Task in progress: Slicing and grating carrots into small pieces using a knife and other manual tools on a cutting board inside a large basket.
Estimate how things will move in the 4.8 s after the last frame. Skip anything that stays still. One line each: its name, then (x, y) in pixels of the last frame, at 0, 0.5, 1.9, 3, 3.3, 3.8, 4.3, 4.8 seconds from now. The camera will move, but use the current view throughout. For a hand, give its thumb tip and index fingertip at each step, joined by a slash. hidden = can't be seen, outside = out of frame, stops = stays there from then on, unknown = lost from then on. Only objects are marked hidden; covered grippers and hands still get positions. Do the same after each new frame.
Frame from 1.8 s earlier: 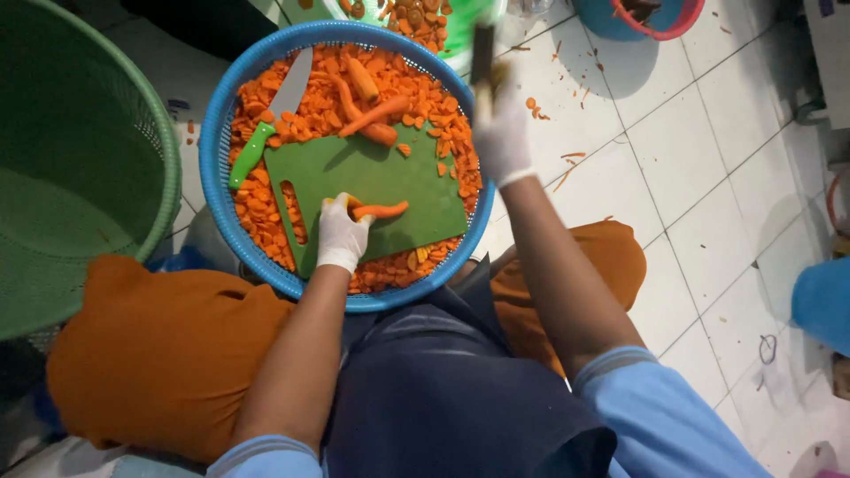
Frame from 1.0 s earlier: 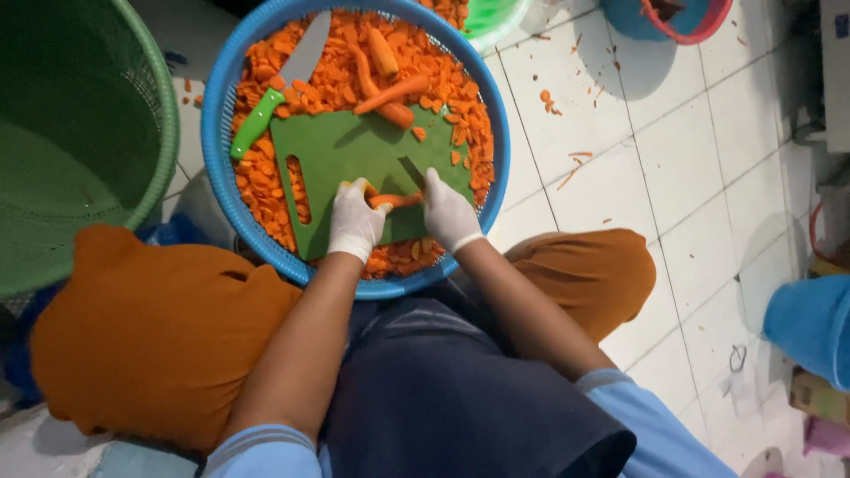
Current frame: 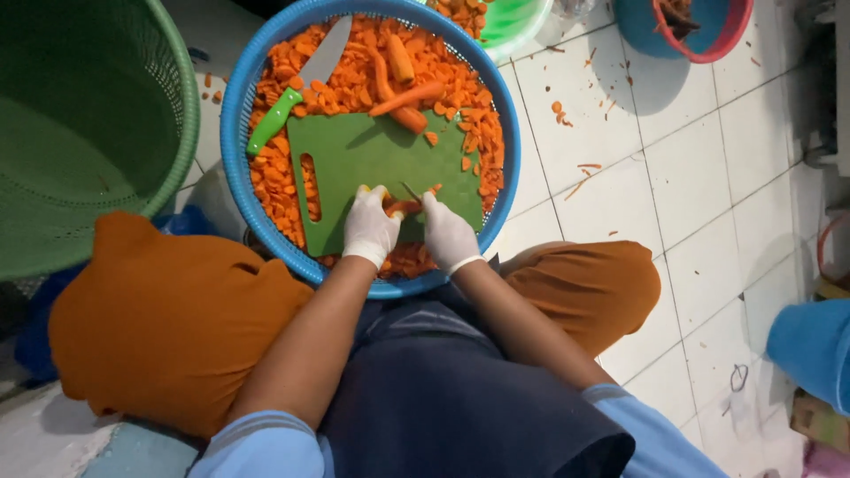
wavy-bladed crinkle cutter: (413, 194) (408, 192) (400, 201) (439, 186) (421, 189) (413, 201) (410, 201) (404, 203)
slender bent carrot: (400, 207) (399, 208) (390, 209) (382, 197) (388, 202) (381, 209) stops
left hand: (405, 213)/(389, 208) (405, 216)/(389, 210) (400, 214)/(389, 212) (394, 205)/(374, 197) (397, 212)/(389, 198) (390, 217)/(383, 209) stops
right hand: (431, 218)/(426, 200) (429, 209)/(423, 190) (421, 224)/(412, 202) (447, 206)/(451, 198) (434, 207)/(434, 193) (424, 220)/(426, 208) (422, 222)/(422, 205) (419, 223)/(418, 207)

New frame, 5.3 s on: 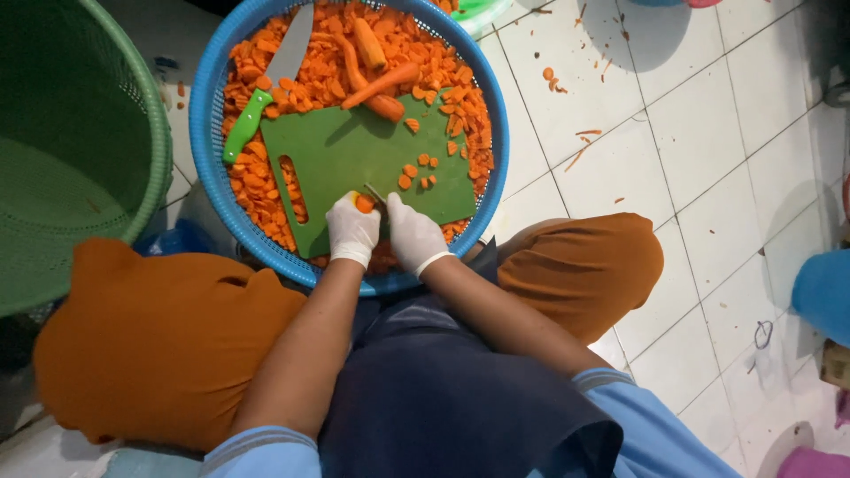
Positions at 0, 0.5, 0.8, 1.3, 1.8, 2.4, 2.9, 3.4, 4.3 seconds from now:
wavy-bladed crinkle cutter: (377, 195) (392, 206) (417, 161) (411, 176) (387, 181) (386, 182) (388, 188) (391, 186) (384, 185)
slender bent carrot: (364, 203) (340, 182) (358, 185) (392, 191) (381, 192) stops
left hand: (373, 205)/(368, 204) (359, 172)/(345, 172) (373, 196)/(348, 175) (405, 191)/(388, 191) (393, 196)/(382, 189) (392, 201)/(382, 190) (392, 204)/(375, 182) (394, 199)/(384, 195) (391, 199)/(380, 194)
right hand: (398, 219)/(393, 195) (405, 227)/(409, 201) (431, 174)/(432, 168) (426, 196)/(427, 185) (411, 204)/(405, 184) (410, 203)/(404, 184) (413, 211)/(408, 190) (415, 212)/(410, 188) (407, 206)/(402, 188)

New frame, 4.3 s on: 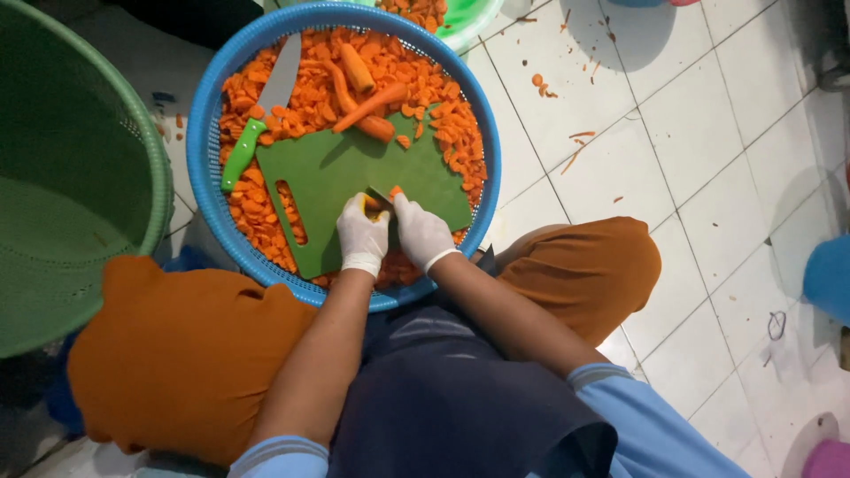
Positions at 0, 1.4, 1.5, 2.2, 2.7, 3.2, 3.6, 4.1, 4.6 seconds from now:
wavy-bladed crinkle cutter: (380, 199) (388, 198) (387, 197) (402, 192) (452, 195) (446, 202) (423, 189) (421, 192) (414, 193)
slender bent carrot: (372, 206) (370, 207) (371, 206) (379, 203) (394, 126) hidden hidden hidden hidden
left hand: (388, 213)/(377, 209) (387, 207)/(376, 208) (385, 208)/(376, 207) (381, 208)/(381, 202) (421, 139)/(417, 128) (382, 202)/(375, 180) (402, 210)/(392, 203) (409, 214)/(392, 183) (411, 210)/(398, 193)
right hand: (404, 218)/(399, 201) (406, 220)/(403, 199) (407, 219)/(401, 199) (415, 211)/(417, 193) (458, 218)/(459, 196) (453, 221)/(454, 212) (431, 213)/(435, 197) (429, 217)/(431, 201) (423, 219)/(429, 198)

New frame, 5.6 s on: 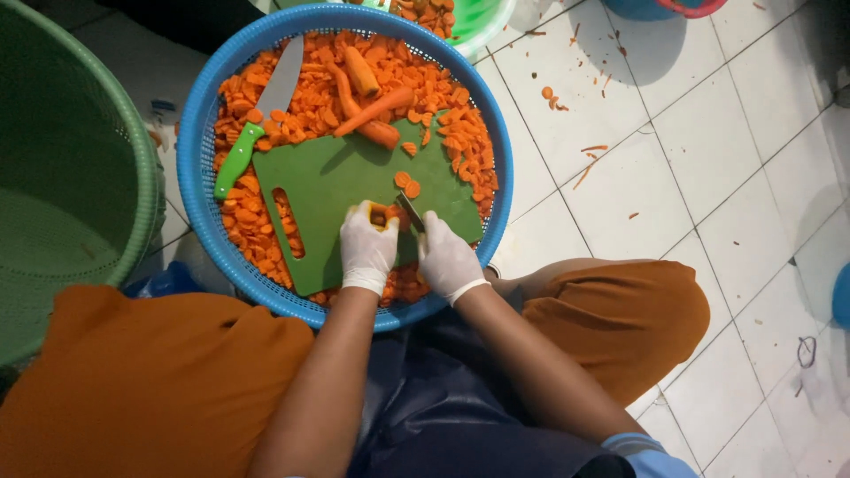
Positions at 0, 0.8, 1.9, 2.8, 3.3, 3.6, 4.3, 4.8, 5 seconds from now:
wavy-bladed crinkle cutter: (410, 212) (398, 202) (381, 201) (402, 164) (396, 171) (404, 163) (386, 168) (452, 147) (535, 154)
small bunch of round carrot slices: (390, 214) (391, 214) (374, 216) (395, 191) (393, 189) (393, 181) (389, 191) (412, 189) (420, 196)
left hand: (395, 220)/(385, 217) (402, 231)/(385, 206) (384, 216)/(377, 216) (392, 204)/(381, 184) (394, 200)/(387, 185) (396, 200)/(386, 184) (395, 205)/(388, 189) (389, 218)/(373, 187) (416, 226)/(402, 176)
right hand: (421, 238)/(426, 214) (408, 228)/(411, 210) (405, 230)/(399, 205) (421, 191)/(418, 166) (414, 193)/(414, 176) (419, 186)/(419, 168) (406, 193)/(404, 171) (476, 164)/(474, 159) (570, 173)/(552, 164)

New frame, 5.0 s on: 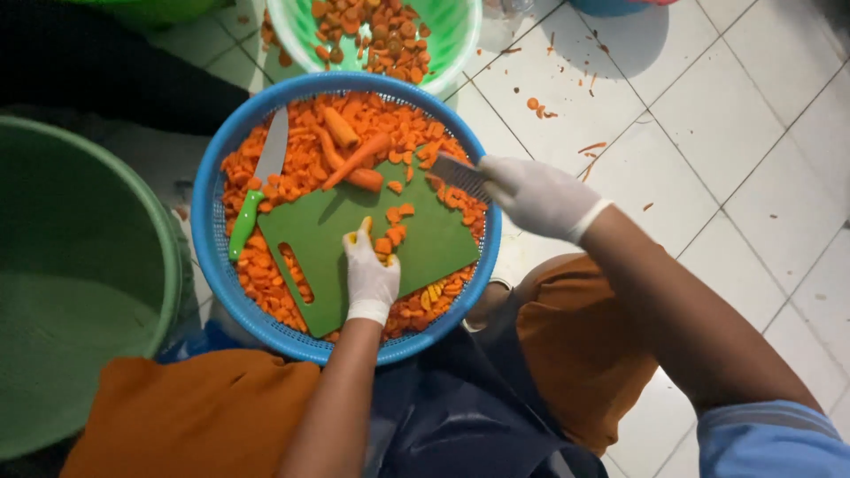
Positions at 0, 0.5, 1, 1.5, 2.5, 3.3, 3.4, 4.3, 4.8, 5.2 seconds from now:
wavy-bladed crinkle cutter: (460, 177) (510, 154) (514, 156) (513, 162) (417, 238) (423, 216) (429, 218) (412, 232) (411, 226) (404, 232)
long straight tapered carrot: (357, 158) (357, 158) (357, 158) (370, 141) (397, 253) (399, 253) (401, 254) (397, 248) stops
small bunch of round carrot slices: (392, 234) (442, 230) hidden hidden hidden hidden hidden hidden hidden hidden
left hand: (394, 261)/(370, 221) (439, 245)/(438, 213) (424, 263)/(416, 241) (380, 164)/(370, 144) (391, 261)/(378, 247) (388, 259)/(375, 251) (389, 259)/(374, 250) (384, 259)/(366, 255) stops
right hand: (492, 186)/(481, 181) (538, 172)/(528, 160) (547, 176)/(535, 167) (542, 178)/(531, 168) (439, 253)/(431, 234) (439, 244)/(437, 210) (442, 247)/(443, 224) (437, 249)/(430, 227) (430, 243)/(427, 222) (427, 247)/(421, 226)

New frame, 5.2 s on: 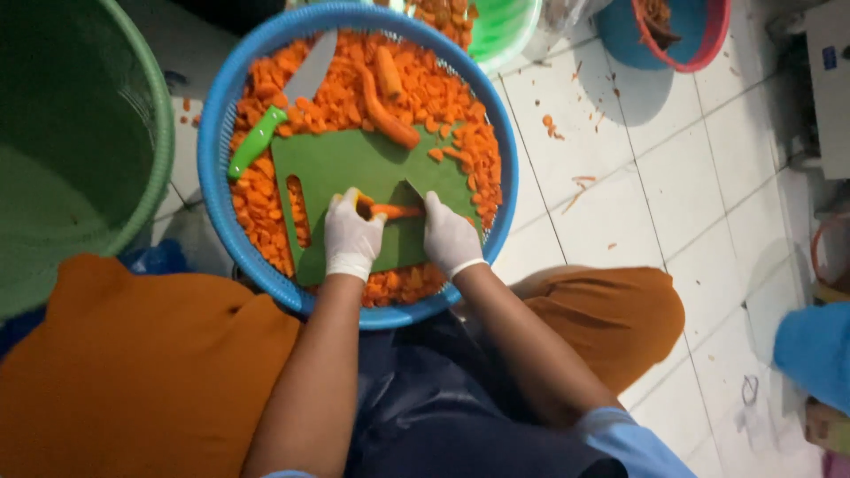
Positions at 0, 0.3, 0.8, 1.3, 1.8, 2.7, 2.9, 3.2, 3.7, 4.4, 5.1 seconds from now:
wavy-bladed crinkle cutter: (412, 197) (411, 186) (402, 192) (394, 192) (392, 191) (386, 192) (383, 202) (399, 198) (389, 198) (404, 198) (425, 196)
left hand: (384, 215)/(367, 205) (385, 215)/(370, 208) (387, 214)/(372, 209) (387, 216)/(373, 212) (388, 218)/(374, 212) (389, 218)/(376, 212) (387, 216)/(373, 213) (390, 220)/(373, 213) (390, 219)/(373, 215) (391, 217)/(374, 213) (394, 232)/(391, 204)
right hand: (431, 220)/(430, 196) (428, 218)/(426, 194) (422, 214)/(419, 195) (417, 216)/(413, 194) (415, 215)/(410, 197) (408, 211)/(403, 196) (407, 228)/(401, 208) (414, 220)/(415, 200) (407, 218)/(405, 204) (416, 217)/(419, 211) (435, 222)/(440, 203)

